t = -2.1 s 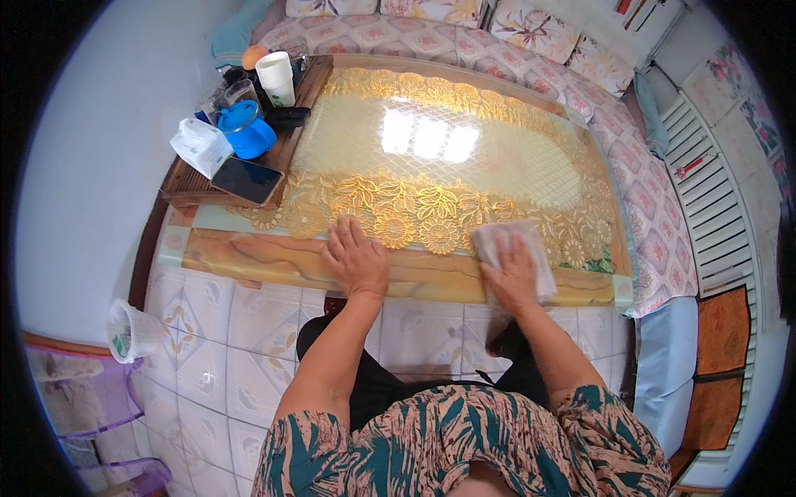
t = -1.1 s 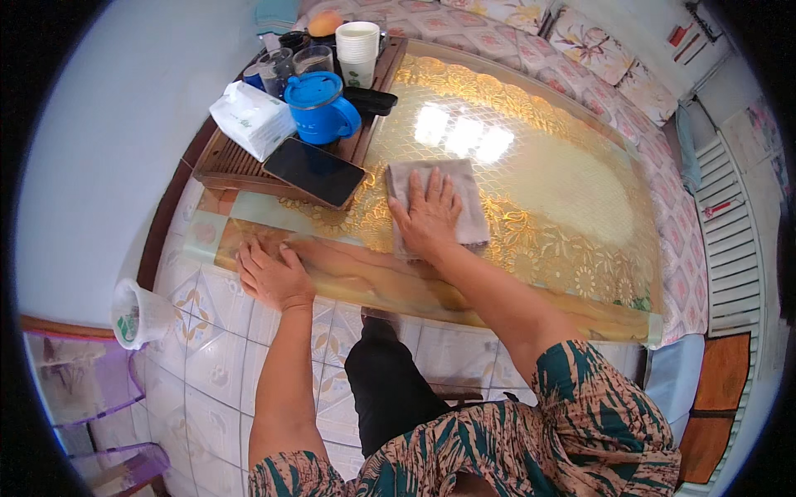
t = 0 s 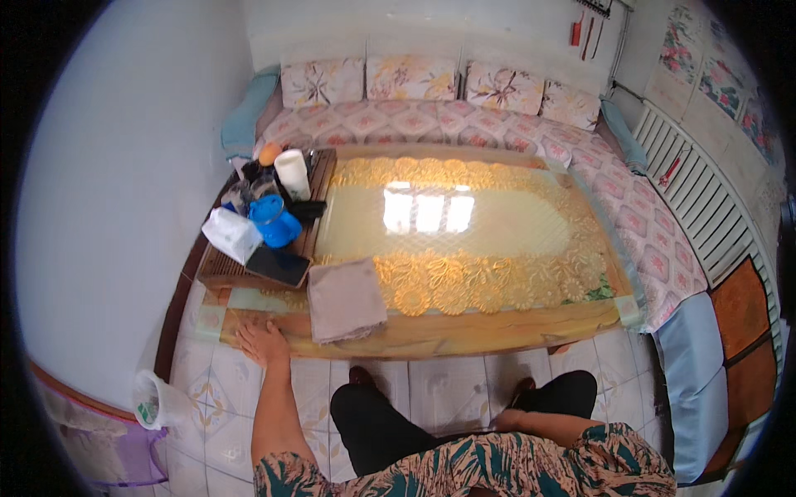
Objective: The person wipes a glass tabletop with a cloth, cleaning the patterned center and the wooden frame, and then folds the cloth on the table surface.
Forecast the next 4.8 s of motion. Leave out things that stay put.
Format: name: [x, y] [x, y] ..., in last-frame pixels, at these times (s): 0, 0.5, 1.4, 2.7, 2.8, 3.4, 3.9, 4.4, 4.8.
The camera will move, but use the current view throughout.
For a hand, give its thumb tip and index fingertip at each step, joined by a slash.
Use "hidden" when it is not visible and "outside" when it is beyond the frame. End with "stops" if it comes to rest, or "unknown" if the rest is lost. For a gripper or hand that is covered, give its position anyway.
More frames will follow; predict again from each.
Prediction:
pale pinkish-gray cloth: [346, 299] [346, 299] [346, 299] [341, 287] [342, 284] [386, 313] [386, 313] [381, 311] [372, 303]
left hand: [271, 321]/[245, 316] [391, 316]/[376, 291] [397, 313]/[382, 288] [379, 307]/[357, 273] [378, 293]/[354, 266] [421, 328]/[408, 301] [389, 326]/[385, 307] [404, 349]/[390, 313] [384, 331]/[376, 309]
right hand: [489, 433]/[488, 429] [473, 443]/[473, 444] [468, 430]/[468, 430] [445, 336]/[443, 305] [446, 336]/[444, 305] [445, 335]/[443, 304] [416, 322]/[422, 306] [391, 312]/[397, 303] [422, 317]/[425, 298]

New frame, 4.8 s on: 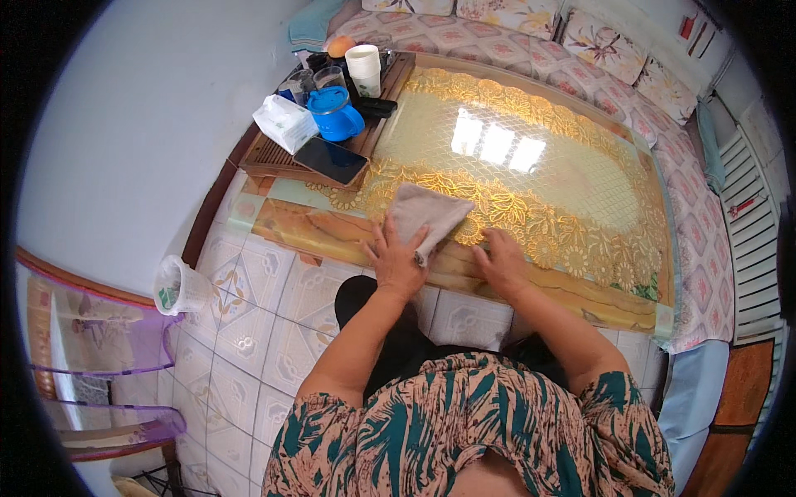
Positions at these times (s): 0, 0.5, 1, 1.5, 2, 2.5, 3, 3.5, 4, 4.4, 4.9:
pale pinkish-gray cloth: [425, 220] [486, 232] [394, 201] [271, 211] [241, 199] [305, 219] [412, 235] [259, 205] [241, 203] [351, 236] [388, 213]
left hand: [429, 253]/[427, 228] [466, 265]/[484, 240] [388, 239]/[395, 209] [278, 244]/[265, 218] [248, 225]/[237, 213] [306, 252]/[309, 224] [399, 266]/[408, 240] [263, 231]/[249, 215] [256, 231]/[234, 217] [347, 271]/[351, 241] [404, 245]/[388, 216]
right hand: [473, 249]/[481, 230] [506, 265]/[513, 237] [507, 266]/[513, 238] [513, 266]/[517, 238] [515, 269]/[519, 241] [510, 265]/[515, 238] [514, 262]/[517, 234] [518, 270]/[519, 242] [514, 273]/[517, 244] [508, 270]/[513, 242] [588, 279]/[601, 260]

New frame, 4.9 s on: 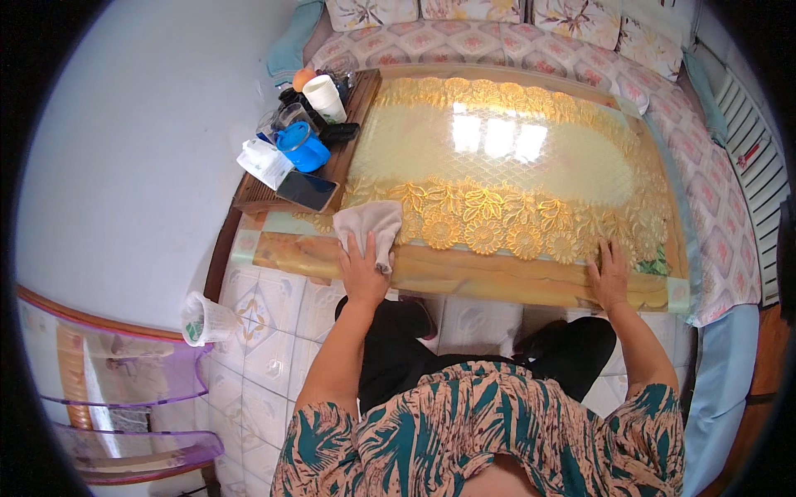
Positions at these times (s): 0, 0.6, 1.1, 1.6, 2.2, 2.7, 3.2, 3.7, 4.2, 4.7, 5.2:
pale pinkish-gray cloth: [368, 230] [369, 166] [516, 193] [401, 197] [427, 131] [561, 189] [371, 154] [506, 126] [485, 165] [490, 245] [387, 218]
left hand: [389, 258]/[369, 233] [385, 190]/[369, 168] [507, 219]/[514, 190] [402, 223]/[413, 193] [443, 154]/[427, 136] [547, 214]/[556, 184] [382, 184]/[372, 156] [511, 151]/[503, 128] [482, 197]/[484, 168] [483, 281]/[493, 242] [399, 250]/[396, 220]
right hand: [587, 264]/[598, 241] [590, 272]/[604, 247] [587, 272]/[601, 246] [589, 272]/[602, 246] [584, 276]/[600, 248] [586, 274]/[601, 248] [588, 274]/[602, 248] [584, 277]/[600, 251] [584, 270]/[600, 246] [583, 261]/[597, 240] [558, 300]/[568, 278]

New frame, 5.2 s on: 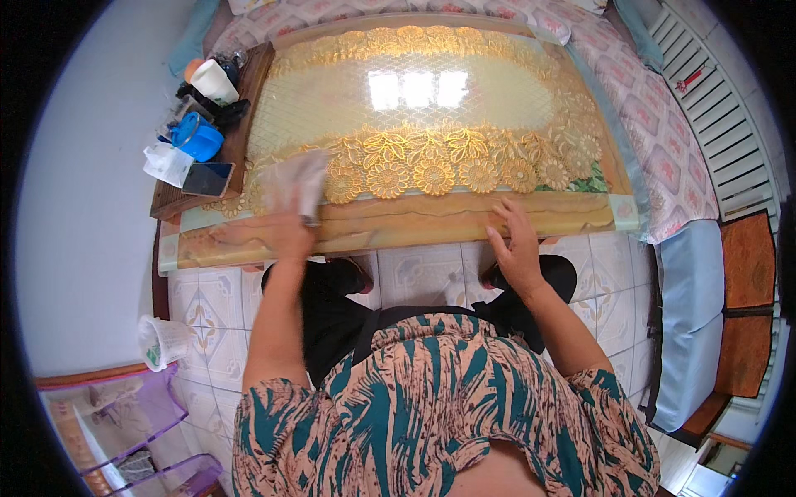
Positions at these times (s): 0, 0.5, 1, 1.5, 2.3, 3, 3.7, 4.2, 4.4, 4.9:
pale pinkish-gray cloth: [296, 184] [434, 195] [454, 197] [464, 190] [467, 185] [620, 205] [490, 95] [542, 129] [418, 117] [466, 56]
left hand: [315, 213]/[305, 184] [448, 245]/[421, 194] [390, 216]/[386, 191] [424, 216]/[432, 194] [391, 186]/[391, 162] [375, 150]/[360, 130] [370, 156]/[359, 134] [371, 156]/[359, 134] [373, 156]/[361, 135] [367, 162]/[355, 139]
right hand: [489, 232]/[496, 207] [449, 226]/[461, 200] [479, 206]/[487, 179] [440, 222]/[442, 212] [472, 209]/[474, 188] [600, 215]/[608, 201] [497, 119]/[494, 99] [539, 153]/[543, 131] [427, 138]/[426, 120] [473, 72]/[472, 65]

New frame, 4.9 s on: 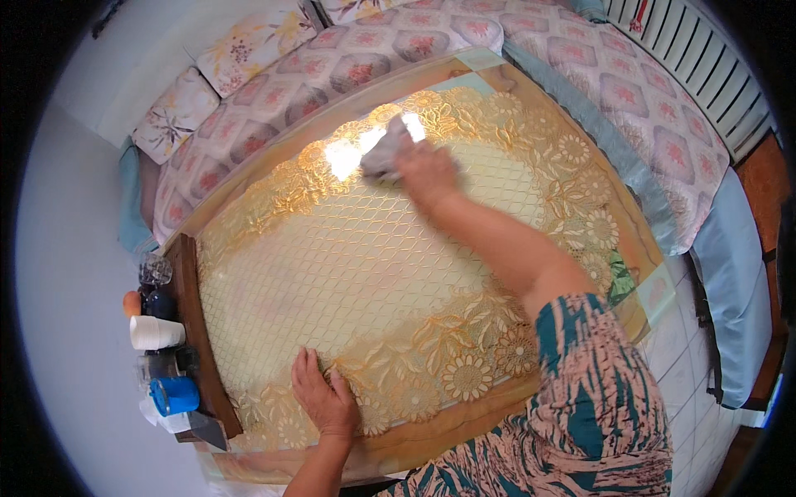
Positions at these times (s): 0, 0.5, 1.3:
pale pinkish-gray cloth: [391, 152] [614, 174] [642, 212]
right hand: [409, 171]/[404, 159] [615, 203]/[616, 177] [634, 239]/[641, 218]

